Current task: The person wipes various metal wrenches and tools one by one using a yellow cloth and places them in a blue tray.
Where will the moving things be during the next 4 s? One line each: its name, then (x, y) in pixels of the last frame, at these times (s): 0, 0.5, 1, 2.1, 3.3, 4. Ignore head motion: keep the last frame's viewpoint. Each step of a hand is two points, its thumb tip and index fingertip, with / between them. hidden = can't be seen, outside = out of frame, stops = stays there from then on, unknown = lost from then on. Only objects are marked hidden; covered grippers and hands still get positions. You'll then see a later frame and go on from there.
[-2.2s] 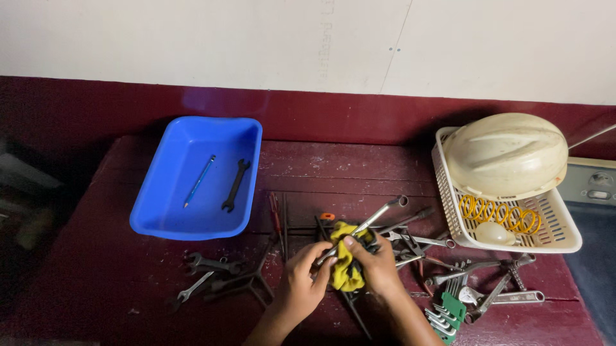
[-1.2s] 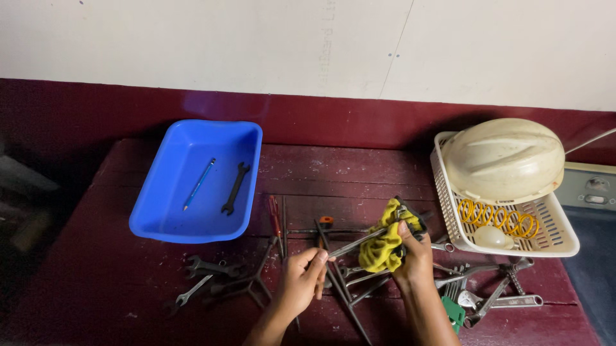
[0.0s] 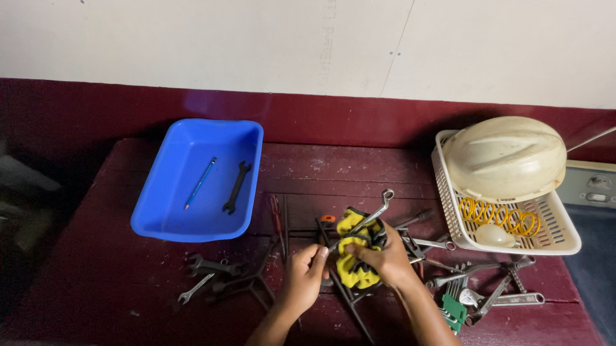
silver double-ended ring wrench: (354, 231) (357, 234) (355, 229) (330, 213) (354, 262) (371, 258)
yellow and black cloth: (358, 252) (359, 251) (348, 254) (354, 277) (382, 248) (386, 257)
left hand: (326, 248)/(330, 262) (325, 249)/(327, 264) (326, 250)/(325, 249) (326, 196)/(333, 190) (336, 294)/(342, 273) (349, 289)/(354, 272)
right hand: (350, 250)/(352, 238) (363, 225)/(354, 228) (346, 238)/(344, 242) (342, 266)/(343, 258) (387, 229)/(384, 225) (389, 232)/(380, 233)

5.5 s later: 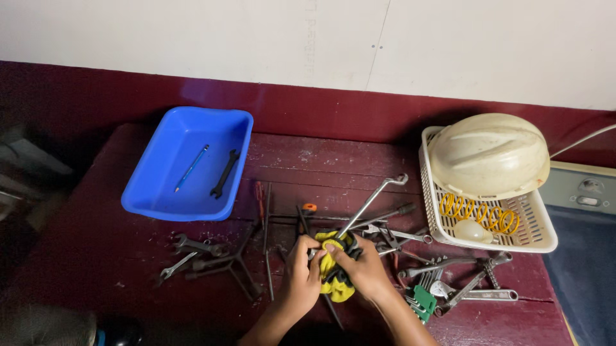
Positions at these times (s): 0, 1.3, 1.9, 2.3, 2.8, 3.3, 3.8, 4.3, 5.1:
silver double-ended ring wrench: (358, 215) (349, 226) (355, 220) (347, 230) (340, 230) (345, 217) (336, 236) (348, 218) (337, 233)
yellow and black cloth: (336, 266) (348, 242) (331, 261) (372, 227) (354, 238) (329, 262) (375, 226) (335, 250) (372, 229)
left hand: (324, 250)/(321, 247) (320, 260)/(321, 245) (318, 251)/(314, 225) (311, 255)/(310, 234) (301, 254)/(301, 233) (314, 260)/(314, 244) (298, 269)/(300, 256) (314, 255)/(317, 245) (301, 260)/(305, 248)
right hand: (329, 248)/(326, 245) (353, 224)/(346, 222) (323, 247)/(321, 245) (388, 205)/(378, 205) (361, 219)/(354, 216) (325, 242)/(322, 241) (388, 204)/(380, 204) (349, 229)/(340, 228) (392, 208)/(380, 205)

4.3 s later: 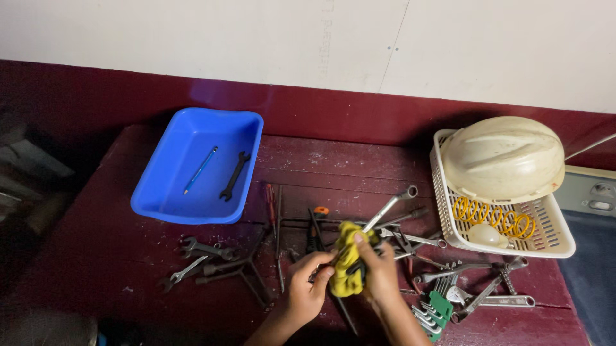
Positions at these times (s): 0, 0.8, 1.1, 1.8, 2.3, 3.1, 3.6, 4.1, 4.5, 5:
silver double-ended ring wrench: (367, 227) (355, 242) (365, 226) (364, 231) (364, 229) (359, 232) (353, 238) (352, 241) (360, 231) (363, 234)
yellow and black cloth: (351, 259) (390, 238) (343, 267) (347, 257) (343, 260) (346, 258) (388, 235) (396, 239) (346, 260) (357, 254)
left hand: (331, 265)/(335, 254) (319, 270)/(322, 258) (332, 264)/(332, 252) (322, 259)/(329, 256) (320, 248)/(324, 236) (321, 259)/(319, 241) (316, 262)/(320, 255) (311, 260)/(315, 258) (331, 260)/(331, 256) (333, 261)/(330, 256)
right hand: (367, 237)/(356, 236) (411, 216)/(398, 213) (350, 244)/(345, 247) (352, 240)/(348, 237) (344, 245)/(340, 244) (347, 241)/(343, 238) (402, 211)/(386, 209) (397, 216)/(393, 215) (349, 240)/(343, 238) (362, 235)/(355, 237)

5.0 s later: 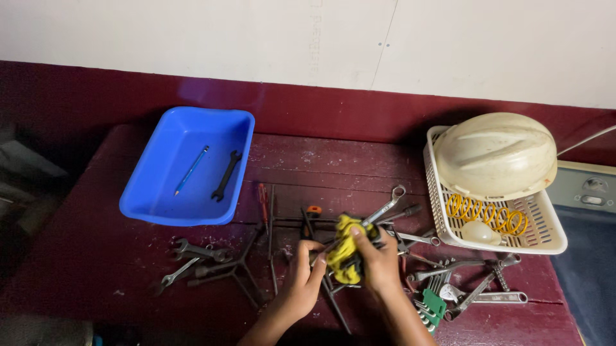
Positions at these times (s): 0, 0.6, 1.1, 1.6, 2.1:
silver double-ended ring wrench: (355, 230) (357, 238) (350, 251) (349, 250) (347, 233)
yellow and black cloth: (349, 250) (353, 259) (377, 238) (363, 246) (345, 287)
left hand: (326, 257)/(323, 252) (320, 257)/(321, 268) (322, 274)/(322, 277) (316, 278)/(319, 291) (319, 246)/(319, 244)
right hand: (354, 230)/(347, 232) (356, 239)/(350, 239) (391, 215)/(380, 211) (364, 229)/(357, 233) (337, 268)/(335, 269)

